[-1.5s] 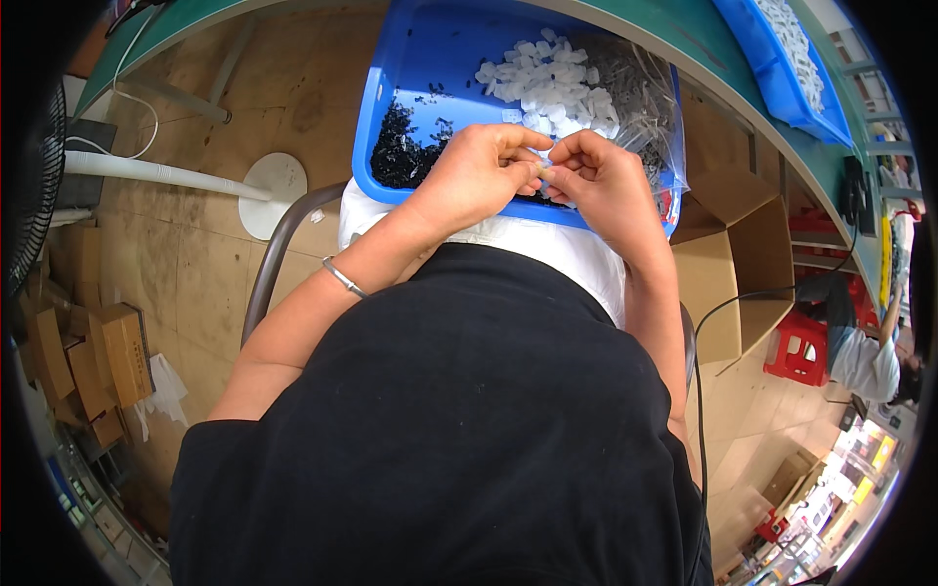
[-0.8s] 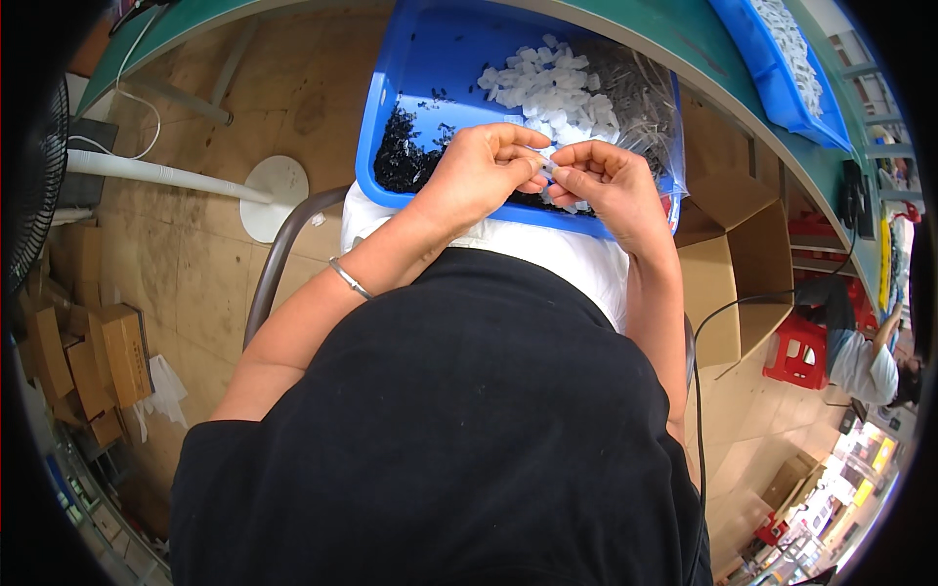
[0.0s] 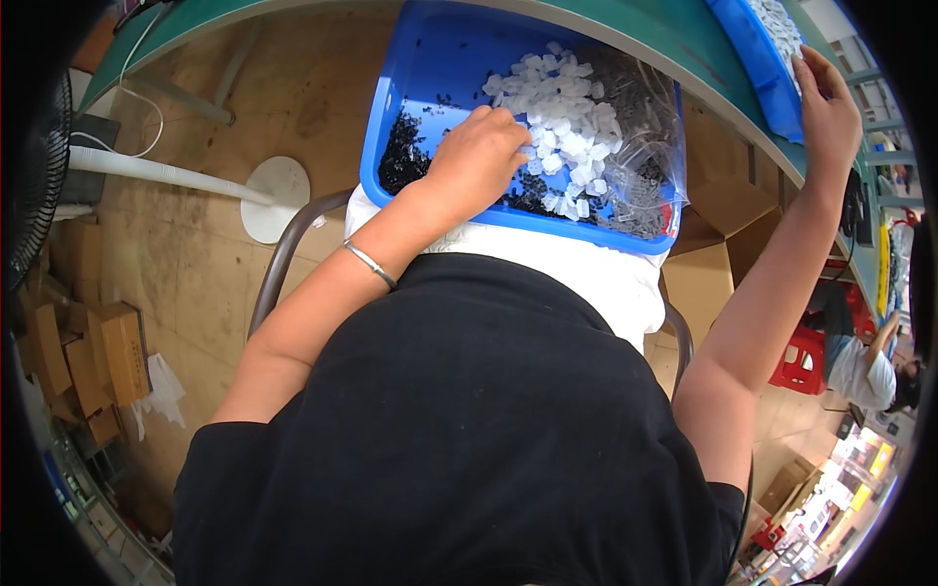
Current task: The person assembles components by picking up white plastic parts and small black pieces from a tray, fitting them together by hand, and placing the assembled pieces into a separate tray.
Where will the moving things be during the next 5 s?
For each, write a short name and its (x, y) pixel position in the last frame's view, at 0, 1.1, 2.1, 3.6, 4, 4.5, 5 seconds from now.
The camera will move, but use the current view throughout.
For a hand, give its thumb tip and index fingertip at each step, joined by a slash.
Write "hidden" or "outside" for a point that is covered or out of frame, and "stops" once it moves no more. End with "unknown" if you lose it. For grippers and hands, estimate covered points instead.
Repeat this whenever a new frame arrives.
left hand: (521, 155)/(523, 143) (514, 154)/(517, 142) (542, 137)/(549, 142) (549, 144)/(548, 152) (555, 148)/(560, 154) (546, 140)/(545, 135) (554, 152)/(559, 148)
right hand: (802, 59)/(805, 48) (531, 196)/(529, 194) (570, 146)/(561, 146) (633, 157)/(631, 150) (631, 180)/(636, 175) (618, 148)/(606, 150) (606, 158)/(597, 153)

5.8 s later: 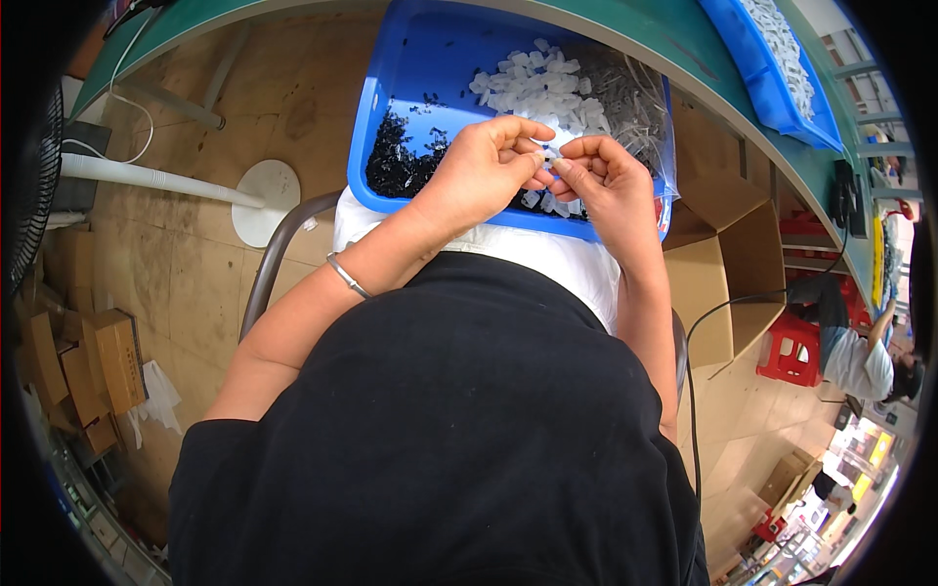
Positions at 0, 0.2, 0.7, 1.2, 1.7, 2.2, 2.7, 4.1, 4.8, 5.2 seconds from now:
left hand: (542, 155)/(552, 139) (545, 162)/(557, 141) (536, 157)/(543, 138) (530, 159)/(539, 143) (538, 157)/(544, 138) (489, 119)/(492, 101) (502, 128)/(504, 117) (527, 141)/(536, 135) (535, 147)/(539, 129) (542, 152)/(548, 150)
right hand: (563, 160)/(562, 157) (564, 164)/(562, 159) (555, 165)/(552, 161) (560, 170)/(547, 162) (564, 163)/(557, 157) (813, 65)/(816, 52) (508, 192)/(508, 184) (546, 152)/(550, 150) (634, 149)/(631, 140) (627, 179)/(630, 172)

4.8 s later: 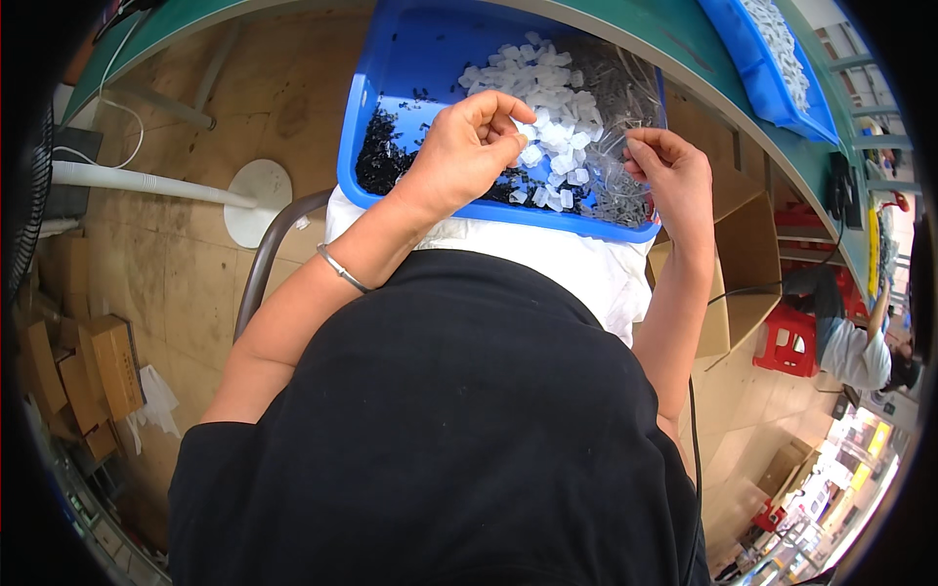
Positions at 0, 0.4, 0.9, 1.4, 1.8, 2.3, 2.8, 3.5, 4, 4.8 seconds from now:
white plastic part: (523, 133) (533, 152) (531, 150) (545, 150) (546, 151) (539, 145) (538, 150) (542, 154) (798, 74) hidden
left hand: (527, 142)/(531, 123) (534, 146)/(540, 145) (530, 148)/(533, 136) (541, 151)/(544, 137) (544, 155)/(545, 141) (533, 148)/(538, 132) (531, 147)/(536, 133) (533, 153)/(534, 135) (527, 148)/(531, 133) (493, 109)/(495, 114)
right hand: (628, 142)/(624, 133) (620, 172)/(623, 165) (614, 145)/(601, 137) (564, 148)/(555, 144) (558, 148)/(553, 143) (556, 163)/(546, 138) (553, 152)/(550, 144) (554, 155)/(551, 146) (802, 78)/(805, 69) (506, 186)/(501, 179)

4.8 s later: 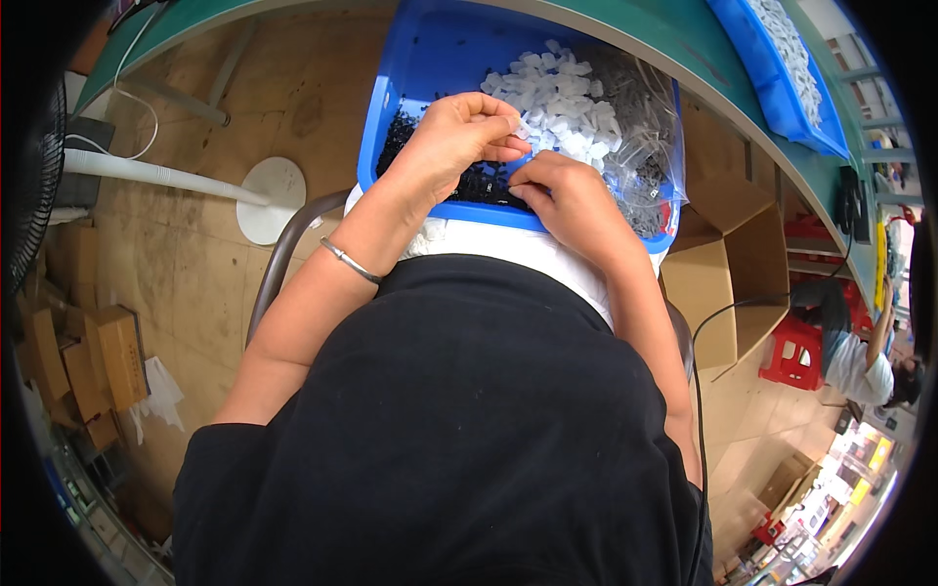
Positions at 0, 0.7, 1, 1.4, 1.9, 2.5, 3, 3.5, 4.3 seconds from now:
white plastic part: (519, 127) (536, 143) (539, 142) (545, 144) (545, 143) (541, 140) (531, 130) (541, 136) (552, 143)
left hand: (514, 116)/(516, 121) (528, 138)/(535, 128) (532, 141)/(541, 128) (537, 145)/(539, 132) (542, 146)/(543, 131) (538, 139)/(536, 132) (528, 124)/(526, 121) (538, 130)/(540, 124) (547, 138)/(545, 132)
right hand: (525, 193)/(520, 186) (547, 163)/(543, 164) (548, 160)/(544, 167) (556, 149)/(554, 154) (558, 150)/(561, 151) (554, 152)/(557, 149) (552, 157)/(547, 135) (638, 176)/(642, 171) (556, 152)/(558, 153)

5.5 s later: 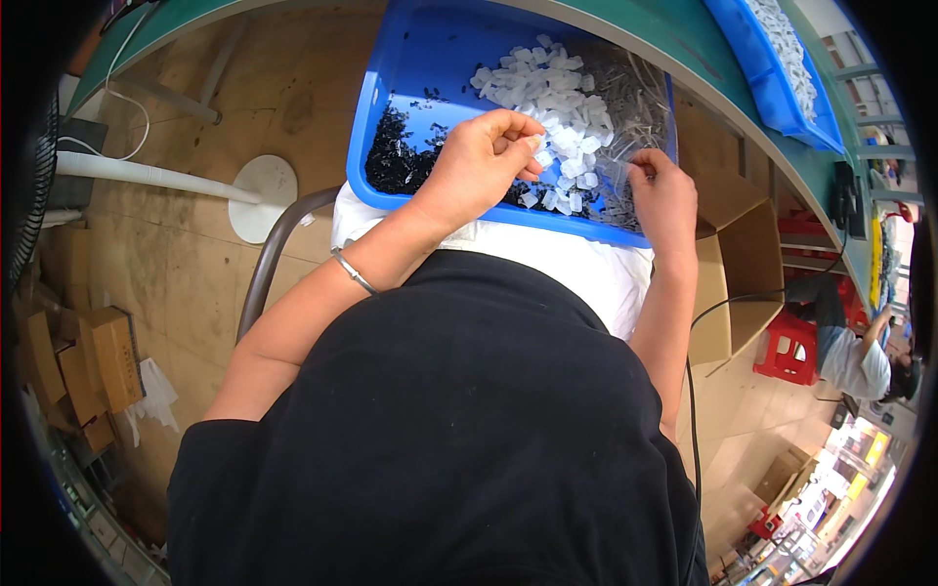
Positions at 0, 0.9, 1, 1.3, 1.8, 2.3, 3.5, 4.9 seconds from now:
white plastic part: (538, 142) (545, 144) (545, 144) (544, 148) (549, 148) (551, 158) (540, 147) (546, 151)
left hand: (534, 139)/(542, 133) (541, 142)/(546, 136) (541, 142)/(547, 136) (543, 148)/(546, 142) (541, 144)/(549, 134) (544, 154)/(554, 147) (537, 143)/(542, 132) (541, 150)/(546, 134)
right hand: (633, 167)/(640, 161) (643, 160)/(645, 154) (644, 159)/(646, 152) (615, 150)/(610, 138) (569, 159)/(559, 144) (572, 155)/(562, 144) (563, 159)/(556, 143) (557, 159)/(559, 154)

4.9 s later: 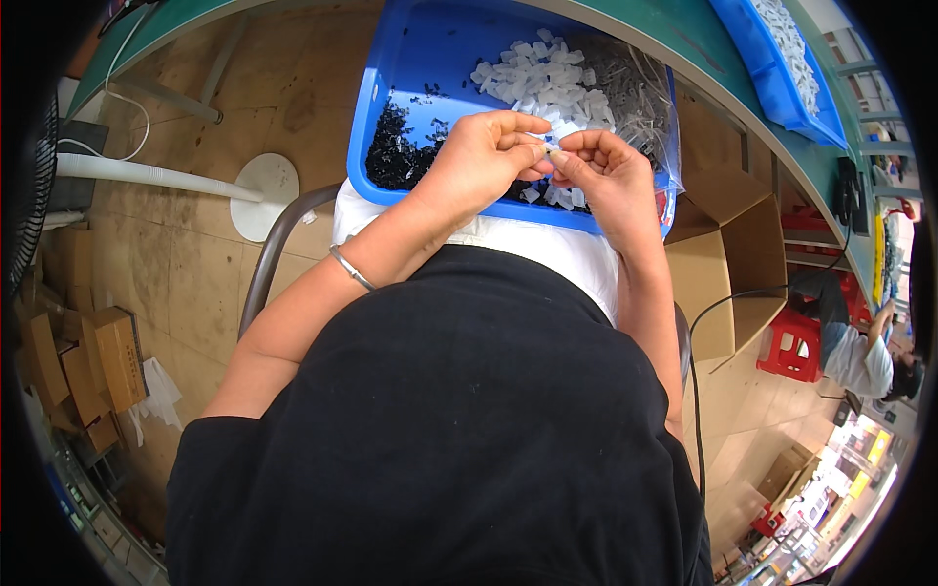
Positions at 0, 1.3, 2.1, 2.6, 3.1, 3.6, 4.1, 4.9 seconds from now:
white plastic part: hidden hidden hidden (515, 113) (536, 130) (540, 136) (541, 133) (542, 126)
left hand: (544, 145)/(548, 130) (545, 141)/(545, 127) (520, 132)/(528, 120) (507, 110)/(507, 110) (535, 140)/(535, 117) (543, 146)/(543, 121) (542, 142)/(541, 120) (543, 132)/(544, 120)
right hand: (560, 154)/(561, 149) (582, 150)/(575, 142) (539, 190)/(533, 180) (528, 175)/(532, 174) (553, 138)/(551, 140) (555, 139)/(559, 135) (552, 137)/(559, 139) (616, 137)/(615, 131)

